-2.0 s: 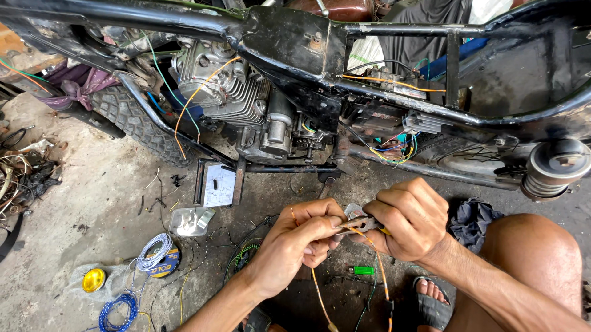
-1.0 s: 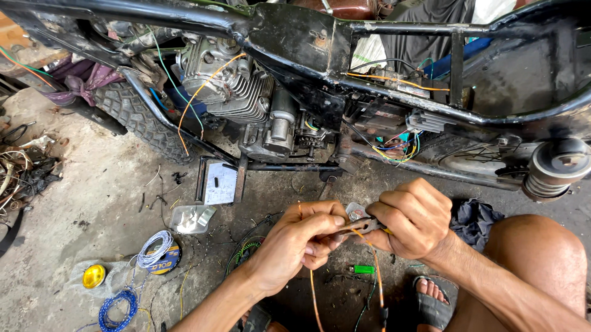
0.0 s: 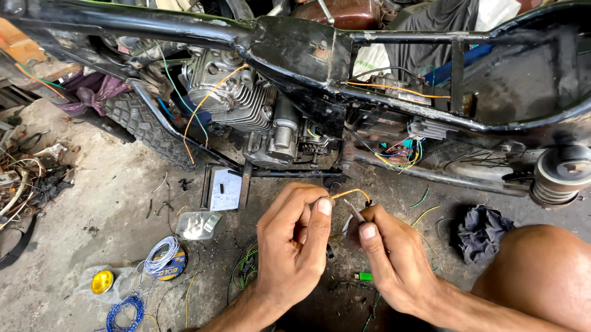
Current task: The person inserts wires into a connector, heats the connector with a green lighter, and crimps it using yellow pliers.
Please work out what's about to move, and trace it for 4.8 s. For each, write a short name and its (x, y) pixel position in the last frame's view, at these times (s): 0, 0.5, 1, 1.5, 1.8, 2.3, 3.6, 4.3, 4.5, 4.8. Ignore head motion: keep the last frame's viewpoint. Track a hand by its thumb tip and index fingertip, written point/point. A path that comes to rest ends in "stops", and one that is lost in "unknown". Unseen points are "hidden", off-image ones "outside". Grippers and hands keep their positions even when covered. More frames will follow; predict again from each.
orange wire with connector: (342, 194) (349, 197) (349, 200) (350, 198) (352, 200) (352, 200) (353, 202) (351, 203) (350, 201) (348, 199)
left hand: (324, 201)/(333, 208) (338, 202)/(342, 210) (339, 204)/(345, 212) (338, 204)/(343, 215) (342, 205)/(347, 215) (341, 208)/(347, 218) (340, 209)/(346, 229) (339, 209)/(342, 230) (338, 207)/(341, 229) (336, 206)/(341, 219)
right hand: (367, 230)/(361, 239) (365, 218)/(358, 228) (365, 217)/(360, 243) (367, 216)/(362, 243) (367, 217)/(367, 244) (371, 211)/(379, 245) (368, 218)/(354, 230) (366, 217)/(359, 238) (372, 215)/(359, 243) (370, 216)/(369, 252)

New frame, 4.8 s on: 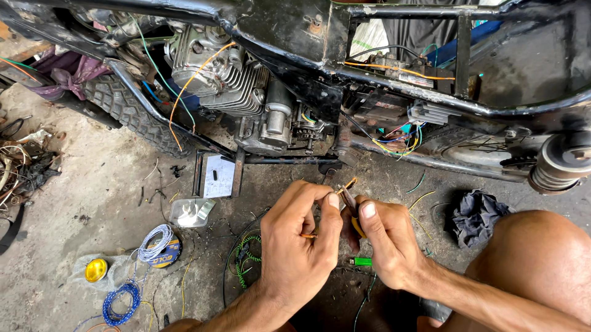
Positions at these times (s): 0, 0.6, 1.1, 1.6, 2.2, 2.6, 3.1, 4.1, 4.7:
left hand: (331, 198)/(336, 211) (333, 199)/(338, 215) (333, 199)/(338, 202) (339, 201)/(343, 207) (330, 195)/(337, 203) (333, 197)/(338, 200) (333, 197)/(337, 203) (332, 197)/(337, 201) (329, 192)/(333, 199)
right hand: (367, 207)/(365, 244) (365, 210)/(359, 237) (360, 203)/(358, 231) (370, 193)/(366, 232) (372, 198)/(351, 225) (364, 199)/(365, 230) (359, 199)/(363, 228) (354, 206)/(367, 231) (358, 202)/(365, 233)

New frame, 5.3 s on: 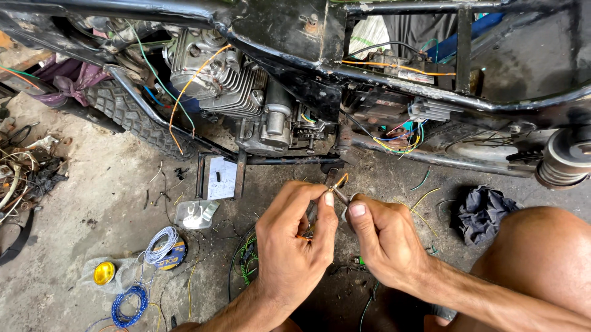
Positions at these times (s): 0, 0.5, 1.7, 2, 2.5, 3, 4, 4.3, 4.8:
yellow-handled pliers: (344, 199) (345, 199) (345, 199) (346, 199) (343, 198) (351, 200) (385, 182) (382, 181) (393, 182)
orange wire with connector: (339, 183) (338, 182) (344, 183) (345, 182) (341, 181) (339, 182) (316, 168) (310, 165) (309, 167)
left hand: (328, 197)/(332, 201) (328, 197)/(331, 199) (327, 195)/(337, 208) (328, 194)/(338, 207) (325, 196)/(332, 213) (327, 199)/(327, 197) (299, 186)/(308, 187) (289, 182)/(302, 182) (286, 177)/(294, 175)
right hand: (354, 207)/(369, 233) (356, 206)/(363, 236) (356, 208)/(360, 230) (357, 209)/(357, 231) (356, 209)/(364, 233) (363, 202)/(364, 246) (351, 201)/(361, 205) (354, 200)/(357, 201) (363, 195)/(361, 192)

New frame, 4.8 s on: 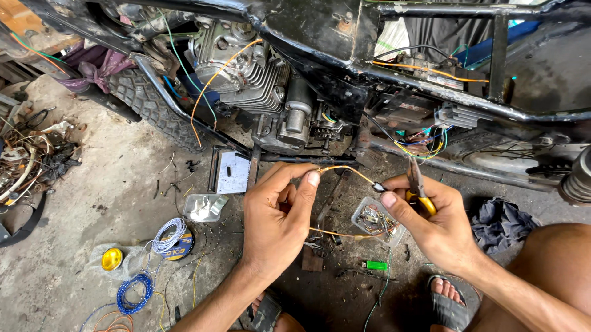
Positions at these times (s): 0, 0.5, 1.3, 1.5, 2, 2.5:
yellow-handled pliers: (417, 187) (416, 191) (401, 199) (399, 202) (384, 214) (398, 204)
orange wire with connector: (334, 167) (347, 174) (353, 194) (352, 196) (351, 206) (358, 201)
left hand: (313, 176)/(321, 174) (331, 184)/(334, 193) (338, 198)/(334, 211) (338, 200)/(335, 214) (345, 207)/(343, 215) (354, 202)/(356, 207)
right hand: (386, 199)/(383, 195) (383, 195)/(379, 192) (378, 202)/(370, 190) (379, 203)/(368, 192) (371, 215)/(356, 196) (373, 207)/(379, 208)

